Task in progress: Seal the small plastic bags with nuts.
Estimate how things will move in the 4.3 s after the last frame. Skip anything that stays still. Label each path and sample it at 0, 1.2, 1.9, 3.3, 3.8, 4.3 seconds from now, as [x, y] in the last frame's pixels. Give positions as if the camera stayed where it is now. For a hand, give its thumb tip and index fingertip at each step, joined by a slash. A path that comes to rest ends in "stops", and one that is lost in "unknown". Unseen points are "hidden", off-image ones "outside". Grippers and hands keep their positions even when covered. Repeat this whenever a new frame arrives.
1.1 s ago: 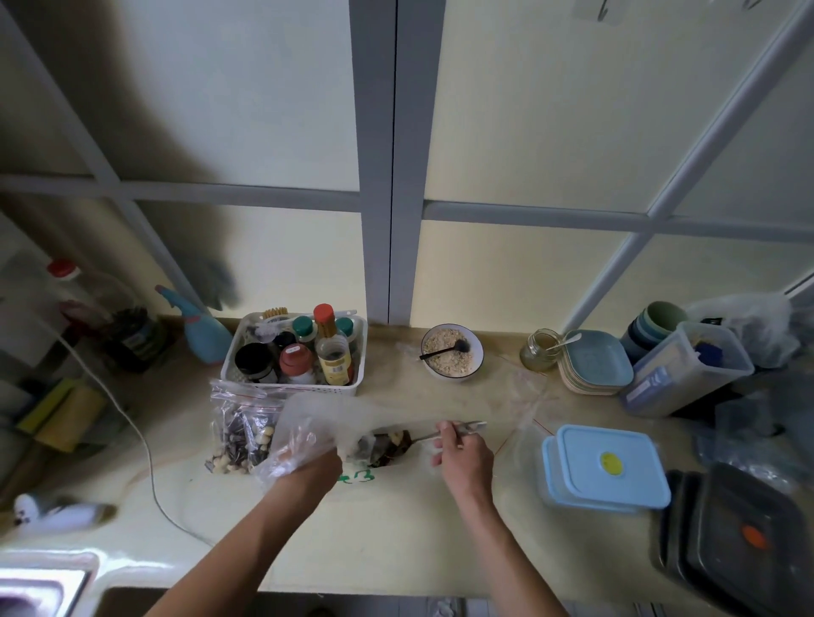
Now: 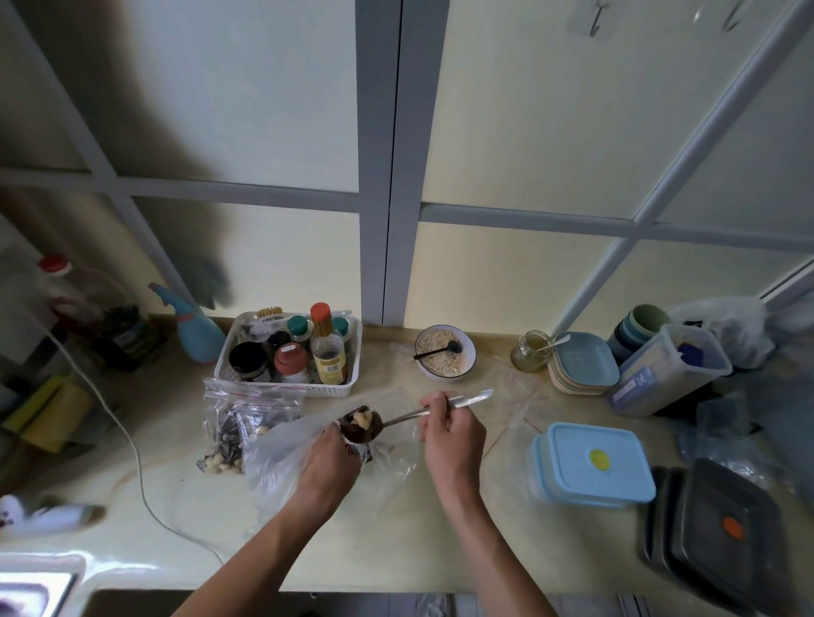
metal spoon: [411, 415] [378, 459] [358, 427] [421, 443] [424, 439] [427, 436]
large clear plastic bag with green print: [324, 464] [326, 457] [322, 461] hidden hidden [353, 440]
small clear zip bag, partly filled with nuts: [357, 450] [346, 453] [340, 454] hidden hidden [353, 451]
left hand: [350, 448]/[342, 444] [348, 437]/[327, 433] [314, 456]/[320, 440] unknown
right hand: [440, 396]/[420, 408] [363, 455]/[350, 446] [370, 420]/[365, 425] [411, 438]/[406, 450] unknown

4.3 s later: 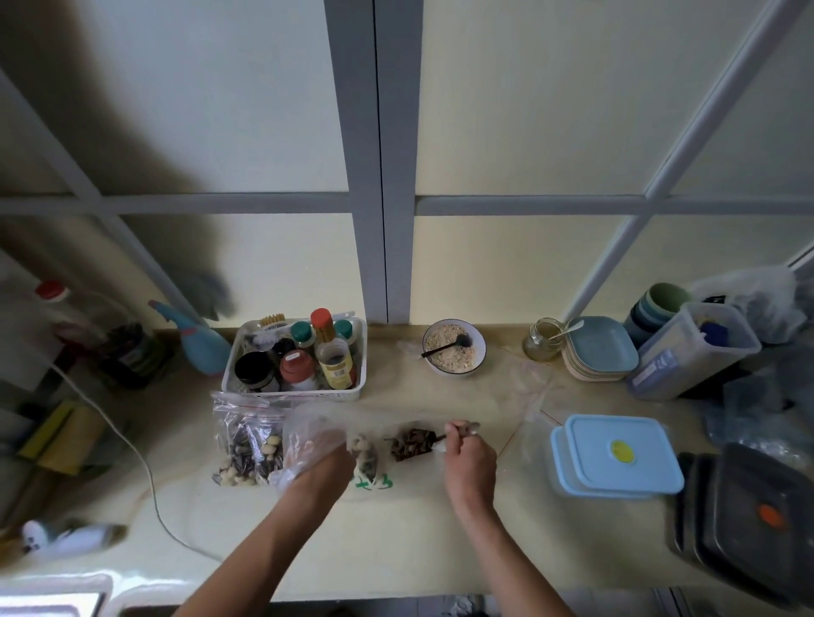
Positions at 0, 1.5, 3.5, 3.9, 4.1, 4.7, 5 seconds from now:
metal spoon: [439, 438] [412, 418] [410, 416] [398, 439] [407, 442] [423, 443] [416, 463]
large clear plastic bag with green print: [362, 448] [343, 456] [353, 467] [351, 468] [354, 460] stops
small clear zip bag, partly filled with nuts: [364, 459] [349, 469] [363, 473] [367, 480] [366, 493] [364, 479] [356, 474]
left hand: [337, 454]/[342, 454] [332, 463]/[331, 461] [339, 456]/[352, 460] [338, 478]/[353, 474] [348, 486]/[364, 471] [347, 475]/[351, 470] [351, 479]/[354, 465]
right hand: [455, 425]/[445, 441] [441, 391]/[419, 413] [434, 415]/[423, 419] [412, 433]/[405, 441] [419, 436]/[412, 442] [439, 426]/[428, 439] [427, 455]/[420, 464]

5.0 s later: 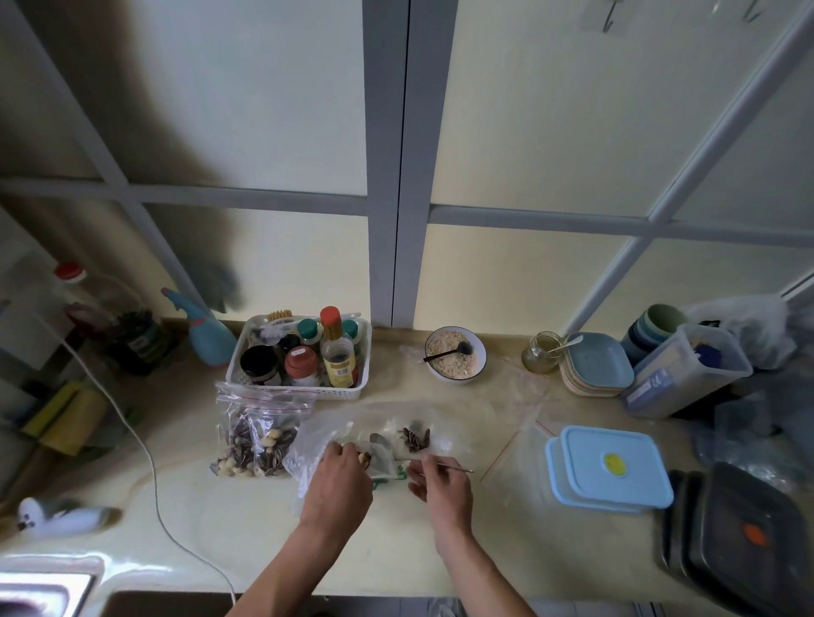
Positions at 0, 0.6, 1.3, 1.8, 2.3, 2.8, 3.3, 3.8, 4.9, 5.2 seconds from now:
metal spoon: [415, 463] [382, 444] [379, 453] [380, 450] [379, 451] [359, 455] [357, 457] [363, 465] [392, 474] [419, 441]
large clear plastic bag with green print: [371, 445] [371, 445] [371, 443] [372, 448] [363, 428] [361, 431] [352, 434] [369, 428] [381, 442] [381, 442]
small clear zip bag, partly filled with nuts: [369, 458] [337, 452] [344, 427] [344, 427] [344, 427] [344, 427] [344, 427] [344, 427] [344, 427] [375, 435]
left hand: [351, 474]/[354, 461] [396, 485]/[391, 450] [378, 480]/[390, 475] [359, 466]/[358, 472] [364, 464]/[360, 470] [361, 467]/[360, 486] [361, 460]/[358, 483] [342, 488]/[349, 501] [378, 465]/[384, 478] [370, 445]/[372, 404]
right hand: [425, 456]/[418, 464] [386, 438]/[393, 451] [429, 408]/[419, 434] [443, 434]/[447, 434] [433, 402]/[430, 407] [405, 406]/[405, 410] [389, 409]/[393, 417] [448, 394]/[445, 403] [396, 489]/[383, 472] [420, 432]/[416, 443]

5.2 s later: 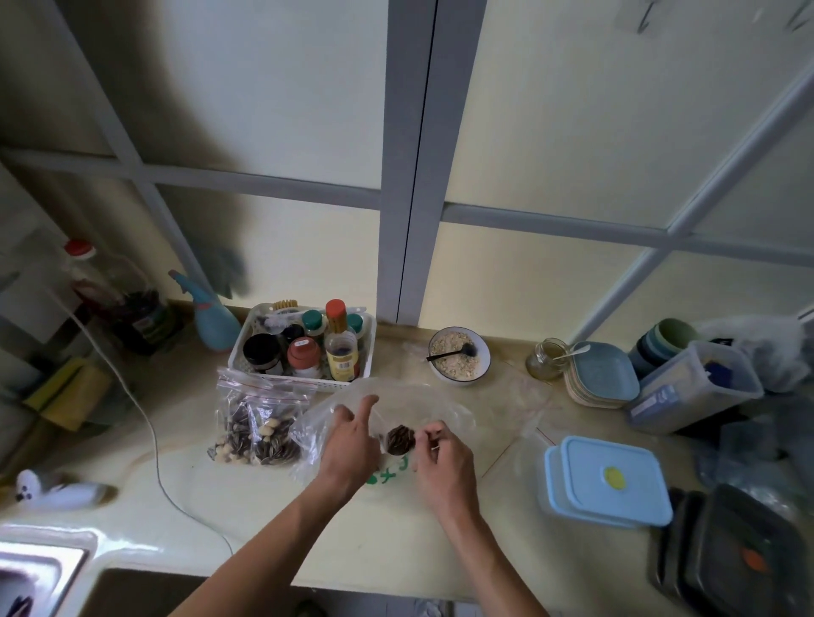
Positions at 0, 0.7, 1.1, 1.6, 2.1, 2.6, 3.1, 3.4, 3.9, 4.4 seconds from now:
metal spoon: [417, 441] [411, 424] [387, 449] [394, 448] [431, 426] [394, 488] [397, 465] [396, 464] [405, 477] [396, 464]
small clear zip bag, partly filled with nuts: [374, 435] [374, 451] [368, 441] [370, 441] [361, 450] [370, 428] stops
left hand: [368, 441]/[372, 400] [362, 441]/[365, 418] [366, 449]/[365, 435] [362, 448]/[363, 431] [351, 455]/[334, 427] [398, 457]/[415, 476] [399, 452]/[402, 461] [404, 452]/[416, 472] [420, 455]/[402, 464] [412, 450]/[403, 463]
right hand: [419, 432]/[415, 443] [429, 416]/[420, 428] [385, 452]/[368, 447] [393, 452]/[376, 451] [449, 411]/[444, 425] [398, 451]/[398, 461] [418, 442]/[407, 454] [402, 464]/[408, 467] [460, 424]/[464, 433] [436, 438]/[447, 421]

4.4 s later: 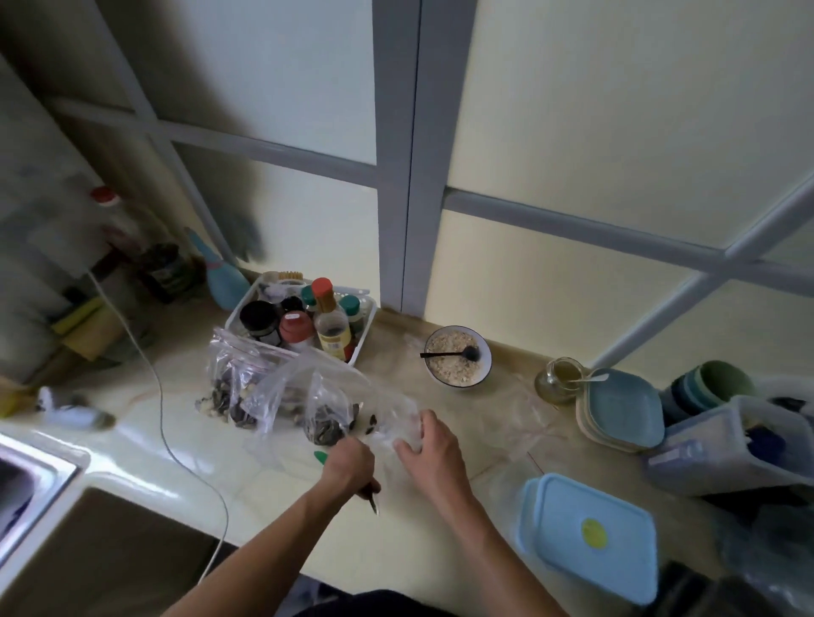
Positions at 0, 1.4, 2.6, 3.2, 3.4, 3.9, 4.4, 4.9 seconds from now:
metal spoon: [355, 458] [331, 424] [337, 442] [348, 450] [336, 450] [340, 456] [345, 460] [376, 450]
large clear plastic bag with green print: [337, 413] [322, 398] [354, 434] [361, 429] [353, 423] [371, 432] [333, 428] [352, 441]
left hand: [374, 448]/[364, 458] [332, 426]/[331, 432] [329, 455]/[327, 464] [328, 466]/[328, 469] [327, 460]/[325, 466] [322, 474]/[333, 473] [350, 472]/[353, 469] [364, 462]/[371, 460]
right hand: [397, 441]/[415, 426] [396, 418]/[397, 429] [406, 456]/[440, 444] [431, 440]/[414, 436] [409, 414]/[394, 427] [451, 438]/[446, 431] [399, 405]/[389, 377] [389, 452]/[369, 424]

